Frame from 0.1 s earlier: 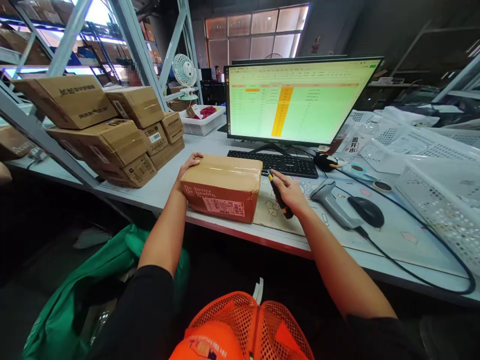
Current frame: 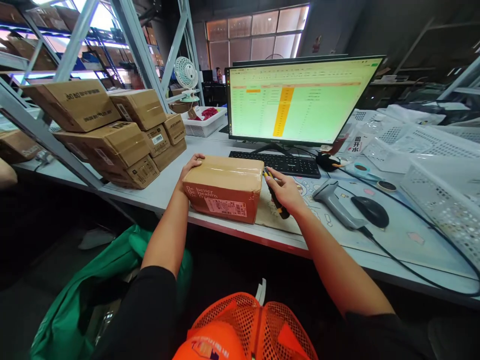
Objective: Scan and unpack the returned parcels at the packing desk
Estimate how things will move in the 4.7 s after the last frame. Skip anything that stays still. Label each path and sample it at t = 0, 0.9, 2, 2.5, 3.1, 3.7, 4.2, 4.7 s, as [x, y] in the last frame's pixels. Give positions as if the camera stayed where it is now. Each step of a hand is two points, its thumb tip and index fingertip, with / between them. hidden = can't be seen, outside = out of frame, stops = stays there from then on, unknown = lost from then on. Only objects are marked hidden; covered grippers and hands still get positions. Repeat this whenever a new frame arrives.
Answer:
brown cardboard parcel with beauty print: [224, 187] [218, 186] [236, 188] [232, 193] [229, 185] [234, 190] [237, 183] [241, 192]
black and yellow utility knife: [276, 195] [296, 227] [294, 201] [198, 161] [309, 194] [274, 202] stops
left hand: [202, 163]/[201, 158] [235, 232]/[215, 209] [224, 178]/[221, 171] [224, 186]/[222, 179] [225, 187]/[223, 181] [227, 190]/[224, 185] [227, 189]/[224, 185] [233, 163]/[220, 169]
right hand: [265, 176]/[266, 168] [286, 205]/[288, 195] [283, 190]/[286, 178] [211, 163]/[207, 163] [309, 195]/[307, 192] [235, 174]/[235, 160] [241, 145]/[248, 152] [241, 154]/[247, 163]

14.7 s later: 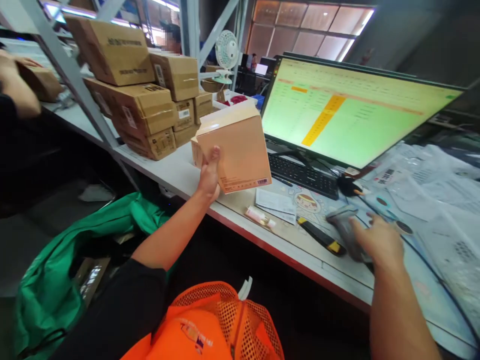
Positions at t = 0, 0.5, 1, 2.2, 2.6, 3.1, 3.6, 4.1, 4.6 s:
gray barcode scanner: [351, 230] [349, 222] [355, 226] [329, 236] [328, 232] [329, 230] [329, 233] [338, 232] [311, 213]
beige product box: [236, 148] [286, 166] [291, 170] [284, 175] [281, 172] [281, 171] [279, 170] [238, 159] [239, 158]
left hand: [218, 145]/[219, 140] [285, 157]/[268, 158] [291, 165]/[271, 164] [280, 167]/[264, 166] [277, 166]/[262, 166] [275, 166]/[261, 165] [274, 166]/[259, 165] [240, 161]/[223, 152] [323, 216]/[297, 196]
right hand: [345, 212]/[360, 210] [342, 229]/[348, 232] [348, 234]/[352, 233] [335, 252]/[337, 252] [332, 248]/[333, 247] [332, 246]/[333, 243] [332, 249]/[332, 245] [338, 245]/[342, 232] [318, 232]/[323, 212]

